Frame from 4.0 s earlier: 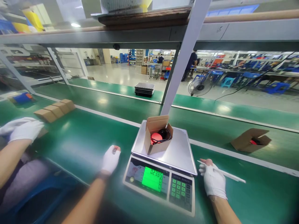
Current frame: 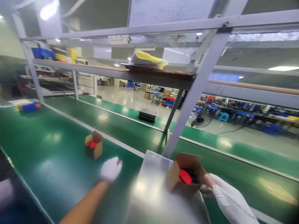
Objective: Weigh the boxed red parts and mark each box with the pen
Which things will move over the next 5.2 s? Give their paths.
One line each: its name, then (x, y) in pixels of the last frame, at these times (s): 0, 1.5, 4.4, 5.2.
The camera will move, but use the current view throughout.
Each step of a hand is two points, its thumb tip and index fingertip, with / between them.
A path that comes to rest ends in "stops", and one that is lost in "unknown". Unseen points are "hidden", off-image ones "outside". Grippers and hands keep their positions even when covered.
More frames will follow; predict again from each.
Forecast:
cardboard box with red part: (187, 176) (170, 176) (93, 147) hidden
left hand: (121, 162)/(118, 166) (157, 166)/(157, 177) unknown
right hand: (209, 180)/(205, 176) (180, 183)/(175, 183) unknown

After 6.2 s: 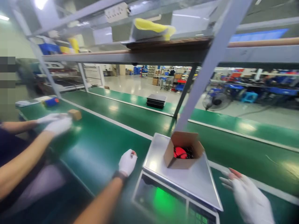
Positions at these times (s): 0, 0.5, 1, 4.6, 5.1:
white pen: hidden (261, 203) (220, 171) hidden hidden
left hand: (134, 154)/(135, 156) (131, 158)/(130, 160) (175, 147)/(168, 154) unknown
right hand: (229, 173)/(228, 168) (237, 189)/(230, 194) (195, 158)/(190, 156) unknown

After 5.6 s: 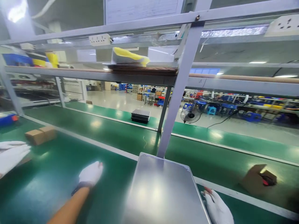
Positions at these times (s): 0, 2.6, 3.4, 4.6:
white pen: hidden hidden outside (170, 165)
cardboard box with red part: (258, 180) (258, 180) (173, 169) (161, 172)
left hand: (100, 164)/(97, 171) (105, 169)/(103, 175) (162, 185)/(152, 155) (147, 166)/(150, 178)

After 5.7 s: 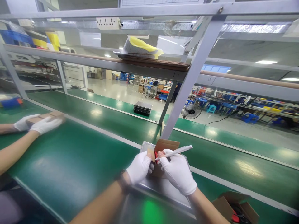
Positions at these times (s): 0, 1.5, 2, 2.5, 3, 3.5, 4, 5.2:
white pen: (174, 152) hidden hidden hidden (219, 196) (208, 191) (197, 179) (175, 152)
cardboard box with red part: (163, 158) (73, 128) hidden hidden hidden hidden hidden hidden
cardboard box with red part: (235, 210) hidden hidden hidden (164, 159) stops
left hand: (153, 152)/(154, 161) (85, 129)/(86, 127) (91, 146)/(92, 145) (111, 155)/(111, 156) (121, 166)/(115, 172) (171, 174)/(165, 156) (155, 152)/(158, 160) (154, 152)/(156, 162)

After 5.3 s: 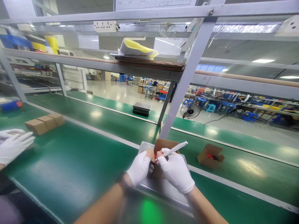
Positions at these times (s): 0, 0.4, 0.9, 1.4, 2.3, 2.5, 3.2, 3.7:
white pen: (171, 151) (201, 190) hidden hidden (217, 193) (235, 184) (166, 145) (165, 145)
cardboard box with red part: (163, 159) (163, 156) (121, 146) (95, 140) hidden hidden hidden hidden
cardboard box with red part: (211, 157) (211, 157) (196, 151) (184, 154) (160, 161) (160, 161) (157, 154) (158, 155)
left hand: (152, 152)/(154, 161) (166, 165)/(160, 151) unknown
right hand: (159, 152)/(161, 161) (173, 164)/(168, 158) (202, 148)/(208, 151) unknown

